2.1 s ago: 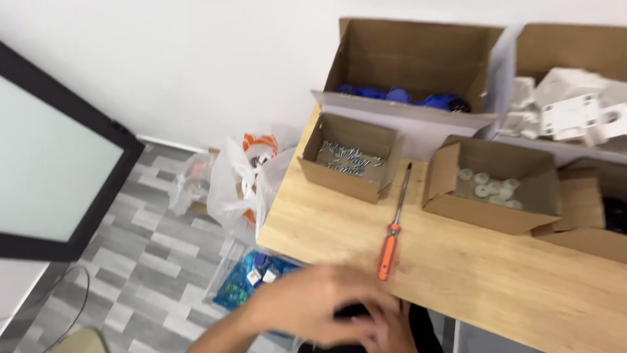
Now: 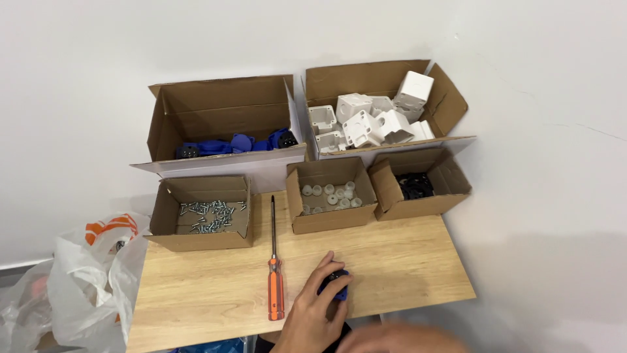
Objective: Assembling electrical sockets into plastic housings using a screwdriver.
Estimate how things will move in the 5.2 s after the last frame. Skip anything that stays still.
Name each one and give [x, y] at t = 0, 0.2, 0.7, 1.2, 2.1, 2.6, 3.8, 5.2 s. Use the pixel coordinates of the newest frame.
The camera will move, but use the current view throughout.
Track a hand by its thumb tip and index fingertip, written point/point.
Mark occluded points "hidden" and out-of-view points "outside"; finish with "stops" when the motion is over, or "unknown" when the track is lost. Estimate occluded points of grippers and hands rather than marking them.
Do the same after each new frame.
thin black gasket: hidden hidden hidden hidden [365, 257] [344, 281] stops
left hand: [343, 296]/[353, 280] [343, 296]/[350, 279] [346, 302]/[344, 269] [346, 301]/[343, 268] [358, 305]/[332, 259] [352, 303]/[330, 258] [343, 307]/[338, 287] [320, 302]/[333, 299]
right hand: outside [404, 242]/[399, 230] [422, 190]/[416, 177] [422, 196]/[418, 183] [384, 258]/[383, 251] [355, 293]/[350, 288] [358, 302]/[359, 283] [365, 296]/[356, 294]

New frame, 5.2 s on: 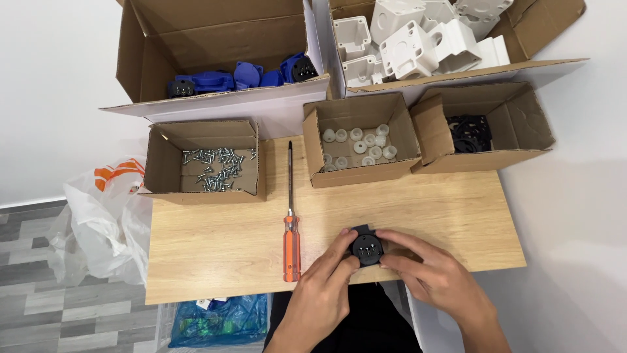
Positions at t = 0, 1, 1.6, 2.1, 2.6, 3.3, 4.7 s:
blue and black electrical socket: [366, 247] [368, 248] [374, 254] [374, 249] [352, 243] [351, 245] [333, 257]
thin black gasket: [367, 247] [368, 247] [374, 254] [377, 249] [354, 244] [353, 245] hidden
white plastic housing: outside outside outside outside outside outside [357, 238]
left hand: [341, 268]/[356, 266] [362, 265]/[357, 238] [359, 252]/[360, 248] [386, 274]/[369, 226] [364, 261]/[347, 209] [367, 263]/[351, 212] [355, 277]/[316, 226]
right hand: [394, 263]/[384, 260] [381, 240]/[378, 234] [386, 248]/[385, 241] [393, 244]/[393, 239] [453, 45]/[461, 31] [489, 5]/outside [347, 271]/[355, 221]

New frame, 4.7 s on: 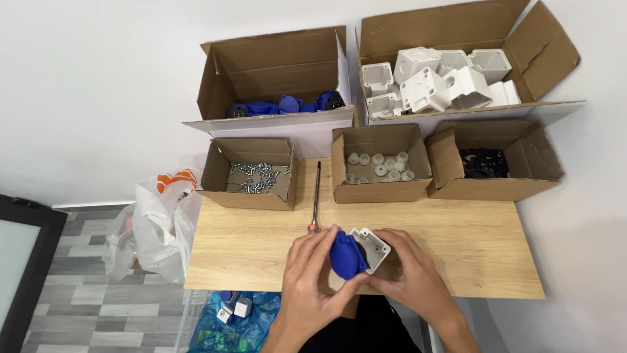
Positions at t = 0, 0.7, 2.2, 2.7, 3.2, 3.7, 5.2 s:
blue and black electrical socket: [348, 255] [368, 251] [371, 252] [369, 250] [370, 249] [371, 251] [374, 252]
white plastic housing: [372, 249] [366, 262] [372, 266] [372, 265] [367, 260] [368, 263] [363, 259]
left hand: [366, 275]/[335, 226] [393, 261]/[360, 226] [380, 278]/[380, 233] [382, 282]/[379, 234] [386, 175]/[398, 163] [371, 168]/[384, 174] [333, 240]/[322, 219]
right hand: [361, 277]/[372, 233] [366, 278]/[373, 234] [365, 278]/[375, 235] [363, 279]/[374, 233] [364, 270]/[372, 231] [364, 272]/[371, 234] [368, 274]/[364, 246]

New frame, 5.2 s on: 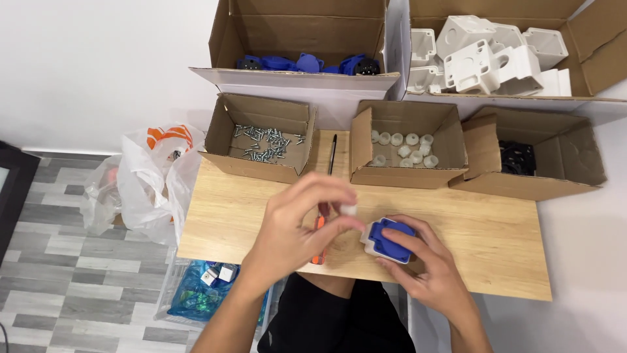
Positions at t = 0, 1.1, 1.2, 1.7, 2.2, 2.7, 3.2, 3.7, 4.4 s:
blue and black electrical socket: [392, 240] [418, 244] [417, 244] [414, 247] [417, 244] [429, 240] [430, 242] [426, 245] [430, 278]
white plastic housing: [380, 246] [393, 247] [392, 247] [388, 248] [394, 250] [402, 247] [403, 249] [402, 254] [401, 268]
small translucent plastic cap: [348, 209] [374, 239] [374, 240] [375, 246] [381, 241] [388, 236] [387, 243] [385, 250] [386, 263]
left hand: [363, 228]/[356, 203] [372, 247]/[378, 235] [370, 246]/[379, 235] [377, 246]/[378, 246] [362, 259]/[371, 270] [386, 239]/[394, 233] [380, 241]/[394, 239] [385, 247]/[395, 242] [393, 276]/[392, 253]
right hand: [382, 262]/[383, 233] [397, 271]/[412, 230] [396, 271]/[412, 231] [394, 273]/[409, 238] [399, 271]/[412, 231] [404, 268]/[427, 225] [406, 269]/[427, 228] [407, 274]/[425, 232] [396, 293]/[435, 270]

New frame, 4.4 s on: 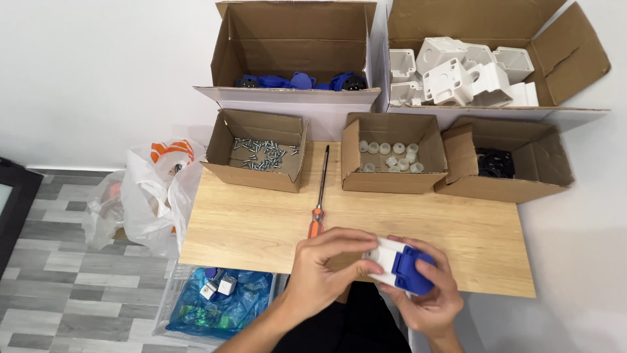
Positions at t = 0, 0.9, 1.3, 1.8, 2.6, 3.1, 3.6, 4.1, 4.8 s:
blue and black electrical socket: [414, 271] [410, 294] [403, 285] [394, 233] [391, 230] stops
white plastic housing: [388, 263] [378, 293] [371, 287] [380, 238] stops
small translucent plastic cap: [372, 257] [361, 289] [353, 285] [365, 227] [365, 226] [367, 227] [366, 226] stops
orange-handled screwdriver: [317, 214] [317, 214] [317, 214] [318, 215] [194, 219] [239, 133] [250, 131] [217, 132] [253, 231]
small silver screw: hidden hidden hidden hidden hidden hidden hidden [274, 136] [371, 233]
left hand: [379, 269]/[378, 248] [367, 301]/[364, 281] [352, 287]/[357, 277] [331, 259]/[323, 236] [138, 255]/[63, 234] [222, 128]/[190, 87] [250, 129]/[230, 95] [188, 132]/[140, 96] [192, 236]/[173, 213]
right hand: [384, 287]/[417, 262] [383, 321]/[414, 285] [378, 317]/[402, 274] [381, 255]/[388, 224] [382, 254]/[386, 219] [381, 254]/[386, 218] [382, 255]/[384, 218] [380, 254]/[384, 218] [383, 267]/[401, 239]

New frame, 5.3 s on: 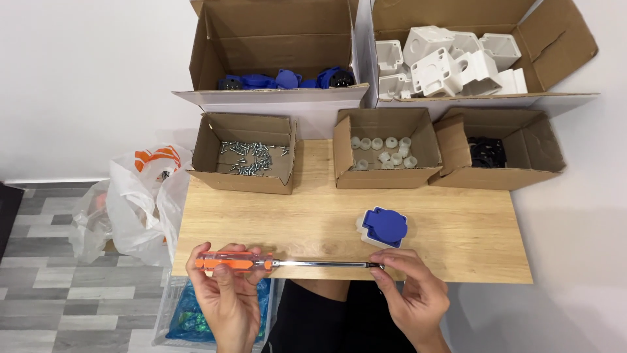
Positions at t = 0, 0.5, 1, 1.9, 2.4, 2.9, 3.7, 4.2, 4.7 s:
orange-handled screwdriver: [268, 262] [269, 265] [270, 265] [275, 265] [281, 273] [262, 258] [375, 210] [417, 209] [406, 211]
small silver screw: [381, 266] [376, 268] [381, 267] [379, 267] [380, 268] [359, 249] hidden hidden [397, 242]
left hand: [218, 267]/[210, 247] [219, 270]/[209, 251] [219, 269]/[209, 251] [229, 267]/[211, 247] [236, 281]/[208, 253] [207, 288]/[146, 249] [388, 232]/[382, 169] [441, 233]/[452, 171] [408, 179]/[456, 162]
right hand: [373, 270]/[384, 261] [375, 274]/[380, 270] [381, 273]/[385, 268] [379, 275]/[383, 272] [380, 275]/[386, 275] [376, 252]/[399, 208] [368, 250]/[376, 204] [374, 241]/[377, 211] [369, 247]/[378, 208]

